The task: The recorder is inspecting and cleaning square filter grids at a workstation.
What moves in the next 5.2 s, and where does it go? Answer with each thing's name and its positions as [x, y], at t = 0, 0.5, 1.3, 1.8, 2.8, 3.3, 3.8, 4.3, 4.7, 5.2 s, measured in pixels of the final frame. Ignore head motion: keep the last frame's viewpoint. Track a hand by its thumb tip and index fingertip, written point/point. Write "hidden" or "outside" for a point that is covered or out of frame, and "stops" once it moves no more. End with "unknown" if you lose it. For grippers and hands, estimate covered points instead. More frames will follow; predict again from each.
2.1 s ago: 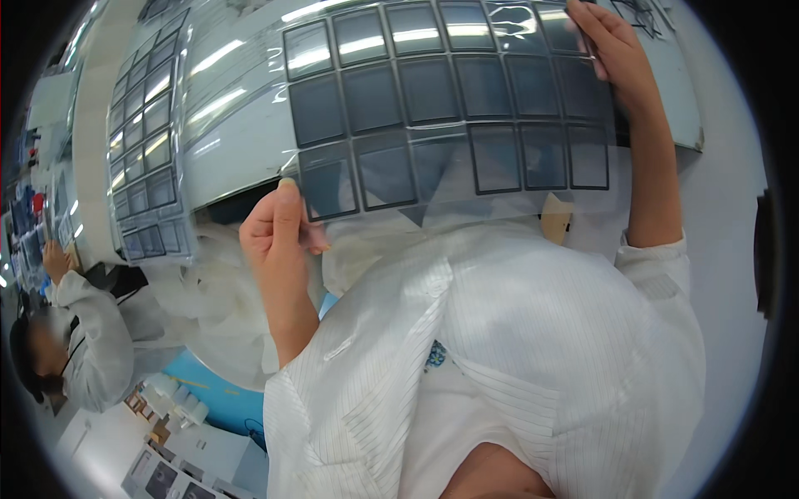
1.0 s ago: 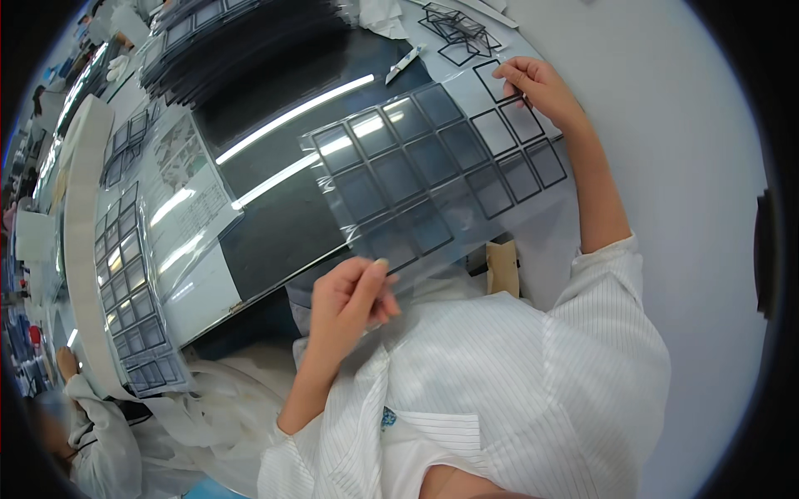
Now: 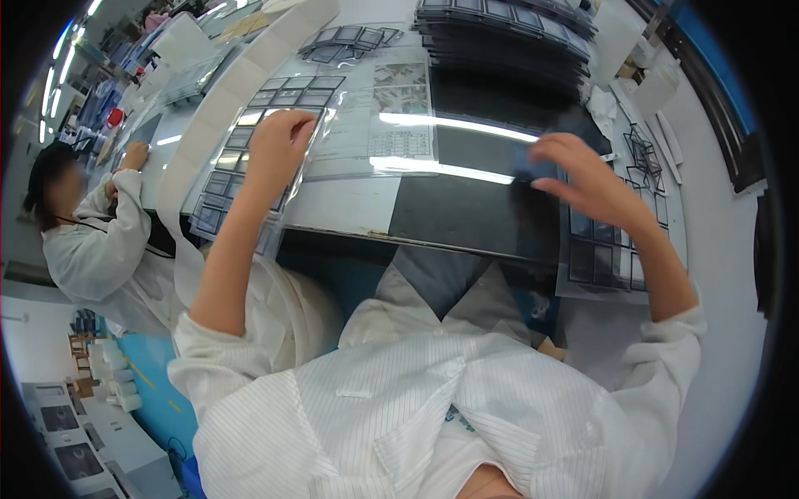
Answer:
clear sheet of black square frames: [253, 162] [253, 162] [385, 196] [434, 219] [441, 215] [457, 212] [465, 209] [464, 221] [461, 223] [464, 227]
small black square frame: hidden hidden hidden [413, 165] [416, 163] [433, 155] [441, 158] [444, 162] stops
small black square frame: hidden hidden hidden [376, 259] [393, 266] [406, 259] [419, 261] [422, 266] stops
left hand: [312, 120]/[311, 116] [356, 85]/[354, 86] [444, 260]/[455, 243] [303, 240]/[316, 267] [351, 211]/[337, 214] [454, 176]/[428, 137] [463, 157]/[442, 157] [464, 145]/[446, 157] [461, 146]/[448, 160] [456, 150]/[448, 159]
right hand: [543, 186]/[537, 161] [439, 172]/[427, 141] [451, 125]/[442, 147] [527, 156]/[520, 183] [526, 154]/[522, 170] [544, 145]/[537, 162] [549, 148]/[547, 160] [492, 199]/[467, 168] [494, 216]/[456, 182] [468, 159]/[454, 136]

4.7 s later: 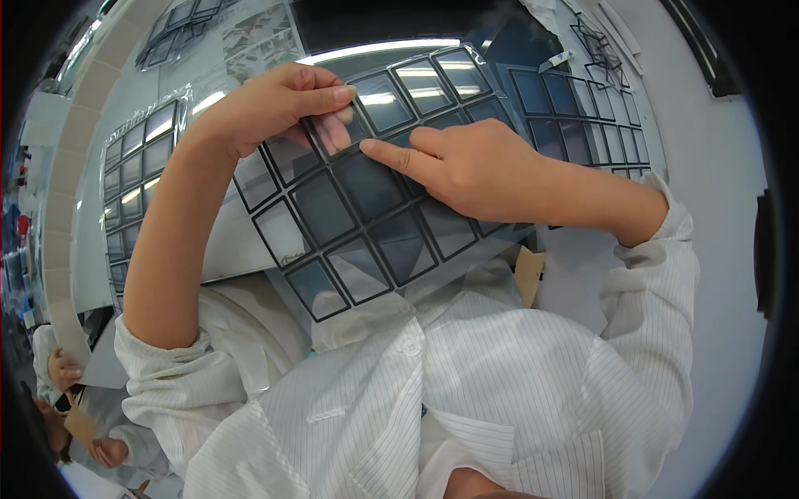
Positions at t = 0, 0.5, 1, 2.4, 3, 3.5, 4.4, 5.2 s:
clear sheet of black square frames: [390, 185] [395, 192] [394, 201] [394, 188] [397, 181] [383, 186] [374, 194] [382, 193]
small black square frame: [340, 128] [342, 128] [326, 133] [323, 131] [604, 52] hidden hidden hidden
small black square frame: [360, 269] [363, 271] [368, 275] [369, 261] [370, 254] [356, 270] [371, 271] [358, 273]
left hand: [355, 92]/[344, 116] [350, 102]/[344, 115] [298, 153]/[311, 121] [308, 153]/[326, 119] [302, 151]/[332, 113] [269, 157]/[275, 109] [274, 266]/[313, 273] [281, 262]/[302, 272]
right hand: [431, 170]/[365, 146] [372, 108]/[340, 85] [348, 177]/[339, 97] [335, 156]/[369, 139] [581, 16]/[594, 38] [467, 33]/[468, 37] [432, 38]/[444, 33] [439, 44]/[444, 64]

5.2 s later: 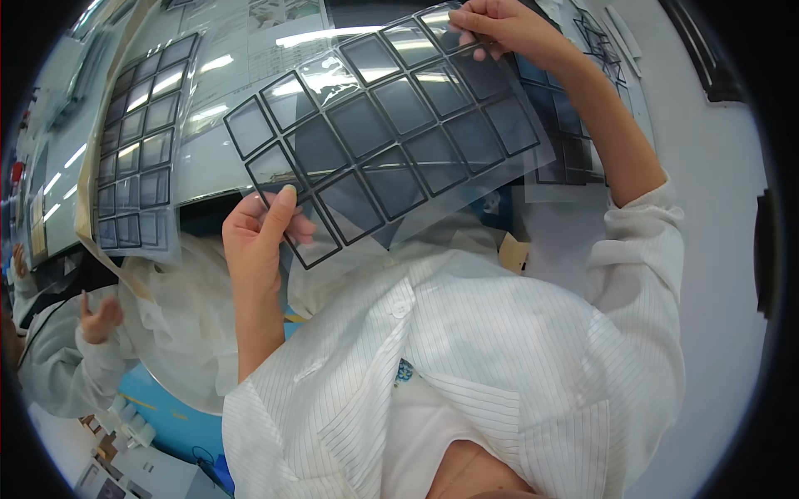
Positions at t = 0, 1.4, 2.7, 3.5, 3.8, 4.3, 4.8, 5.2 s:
clear sheet of black square frames: [385, 131] [406, 134] [384, 132] [371, 117] [384, 103] [381, 116] [355, 138] [358, 140]
small black square frame: [350, 207] [346, 201] [333, 190] [331, 188] [332, 178] hidden hidden hidden
left hand: [274, 188]/[293, 204] [243, 180]/[269, 229] [243, 169]/[273, 211] [294, 204]/[318, 192] [288, 204]/[310, 194] [259, 189]/[294, 185] [233, 222]/[255, 219] [209, 201]/[241, 209]
right hand: [454, 12]/[456, 31] [496, 28]/[514, 54] [485, 23]/[492, 45] [345, 236]/[332, 158] [348, 182]/[351, 150] [565, 5]/[579, 22] [451, 29]/[460, 28] [455, 30]/[455, 36]

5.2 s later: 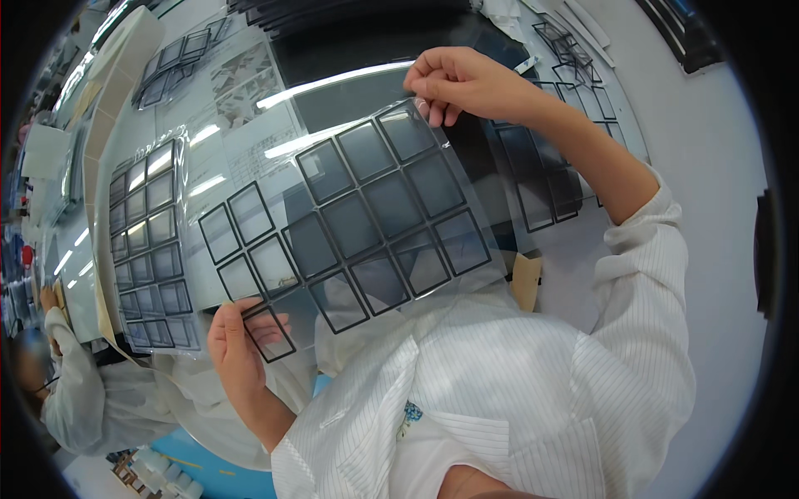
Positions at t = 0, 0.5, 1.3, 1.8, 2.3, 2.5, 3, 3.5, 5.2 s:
clear sheet of black square frames: [343, 231] [350, 232] [378, 230] [387, 233] [395, 216] [403, 203] [401, 159] [387, 165] [402, 166]
left hand: [224, 305]/[255, 305] [209, 301]/[239, 317] [257, 278]/[293, 303] [267, 278]/[305, 308] [254, 254]/[294, 291] [235, 247]/[267, 277] [221, 212]/[244, 250] [250, 189]/[272, 224] [244, 193]/[256, 241]
right hand: [411, 89]/[413, 93] [442, 101]/[437, 87] [497, 96]/[495, 85] [503, 99]/[502, 88] [512, 86]/[506, 77] [502, 78]/[494, 67] [480, 55]/[473, 52] [487, 47]/[478, 42] [480, 52]/[477, 49]

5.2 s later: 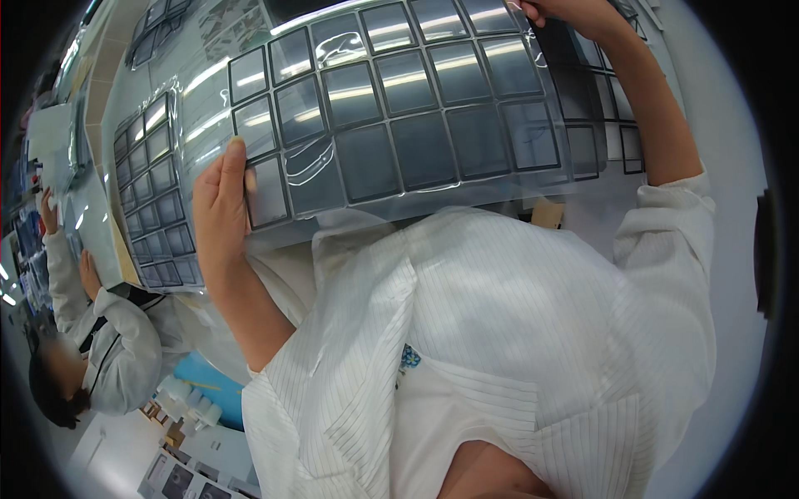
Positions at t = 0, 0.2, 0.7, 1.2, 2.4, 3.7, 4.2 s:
clear sheet of black square frames: [381, 106] [387, 103] [609, 109] [617, 109] [592, 100] [571, 132] [571, 132]
clear sheet of black square frames: [152, 193] [152, 193] [152, 193] [152, 193] [152, 193] [152, 193] [137, 216]
left hand: [230, 139]/[246, 184] [225, 144]/[243, 186] [406, 72]/[414, 119] [523, 103]/[491, 139] [515, 120]/[479, 134] [173, 95]/[169, 101] [122, 134]/[124, 142]
right hand: outside outside outside [643, 27]/[638, 17] [636, 31]/[633, 32] [434, 42]/[419, 22] [310, 87]/[300, 76]

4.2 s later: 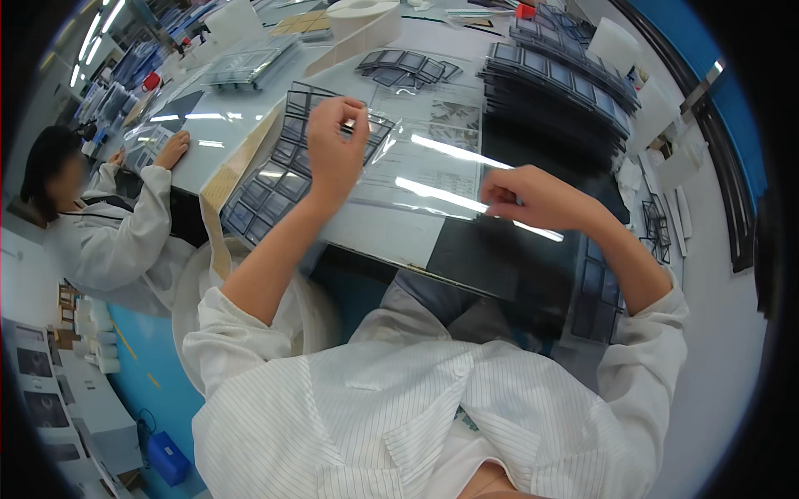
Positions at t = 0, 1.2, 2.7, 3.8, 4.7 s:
clear sheet of black square frames: [297, 168] [280, 169] [505, 299] [496, 307] [488, 271]
small black square frame: hidden hidden [536, 247] [535, 254] [517, 230]
left hand: [362, 115]/[357, 119] [424, 321]/[423, 304] [417, 263]/[420, 292] [408, 267]/[410, 300] [405, 256]/[382, 276]
right hand: [494, 210]/[492, 200] [355, 30]/[353, 31] [613, 243]/[606, 274] [610, 250]/[604, 285] [585, 217]/[585, 247]

